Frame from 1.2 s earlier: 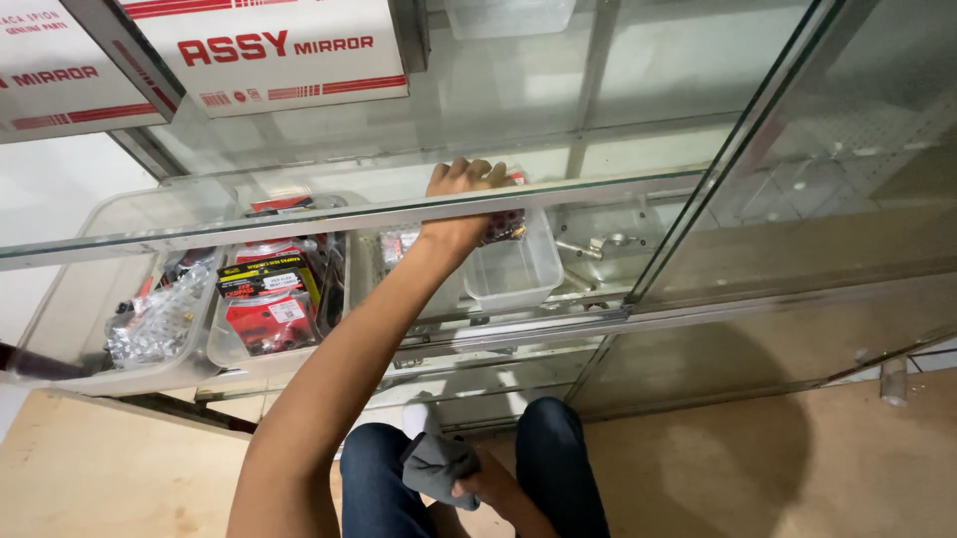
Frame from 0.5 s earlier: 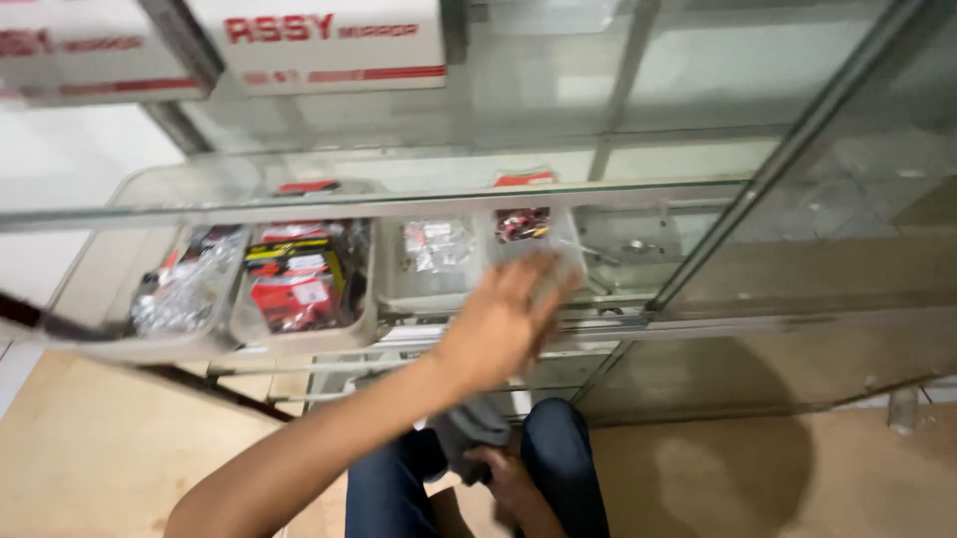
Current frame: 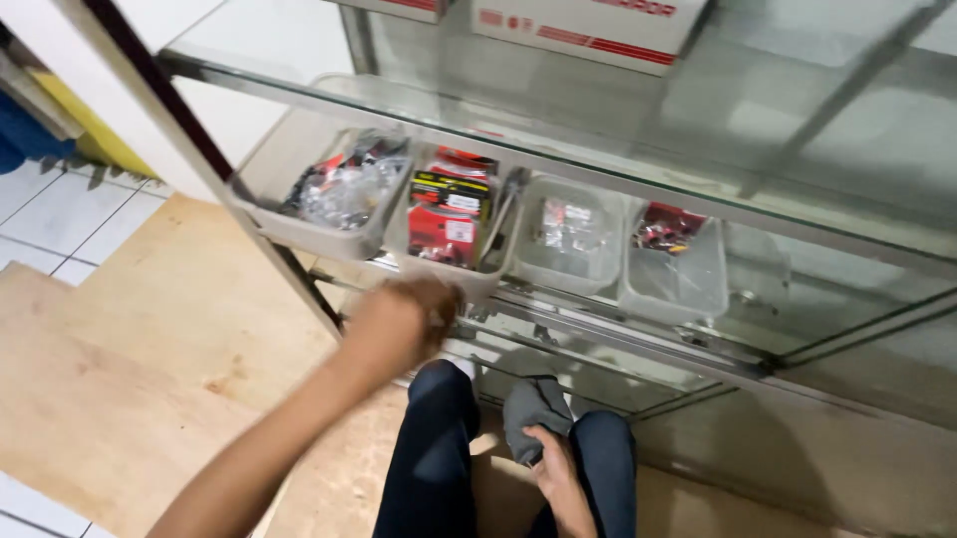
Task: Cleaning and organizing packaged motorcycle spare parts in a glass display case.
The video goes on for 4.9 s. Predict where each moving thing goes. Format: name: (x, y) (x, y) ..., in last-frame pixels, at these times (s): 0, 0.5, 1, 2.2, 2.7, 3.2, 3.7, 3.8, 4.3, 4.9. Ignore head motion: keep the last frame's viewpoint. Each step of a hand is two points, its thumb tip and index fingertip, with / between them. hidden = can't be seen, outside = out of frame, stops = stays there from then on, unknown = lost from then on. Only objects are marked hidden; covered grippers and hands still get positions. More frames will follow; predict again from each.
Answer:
grey and yellow cleaning cloth: (534, 415) (524, 411) (535, 429) (575, 436) (584, 397) (625, 373) (617, 373) (603, 399) (618, 377) (588, 401)
small clear packet of metal parts: hidden hidden (310, 151) (279, 158) (530, 351) (550, 356) (551, 367) (551, 364) (555, 373) (548, 370)
left hand: (441, 318)/(451, 304) (341, 181)/(345, 159) (307, 140)/(305, 129) (292, 160)/(294, 140) (512, 349)/(527, 332) (525, 340)/(555, 325) (528, 350)/(559, 335) (530, 350)/(560, 335) (533, 358)/(563, 342) (534, 362)/(563, 345)
right hand: (529, 429)/(531, 414) (521, 422)/(517, 423) (533, 442)/(529, 434) (575, 465)/(568, 461) (571, 414)/(585, 374) (610, 383)/(635, 349) (600, 386)/(625, 355) (590, 404)/(616, 366) (602, 386)/(628, 353) (580, 402)/(602, 368)

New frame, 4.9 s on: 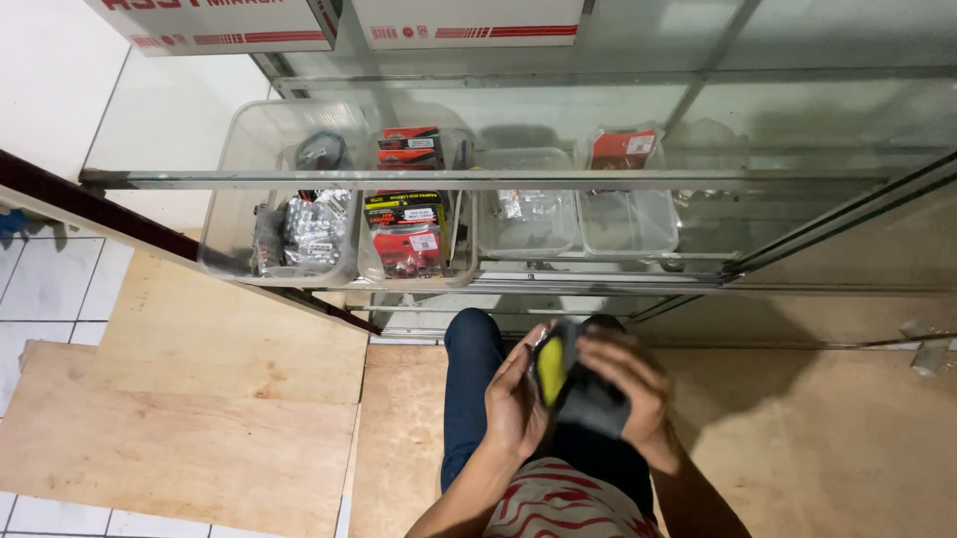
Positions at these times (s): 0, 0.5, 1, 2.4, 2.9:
grey and yellow cleaning cloth: (576, 383) (591, 362) (588, 354) (555, 399) (548, 406)
right hand: (570, 384)/(581, 351) (580, 373)/(594, 339) (579, 365)/(593, 334) (556, 397)/(559, 371) (552, 404)/(556, 375)

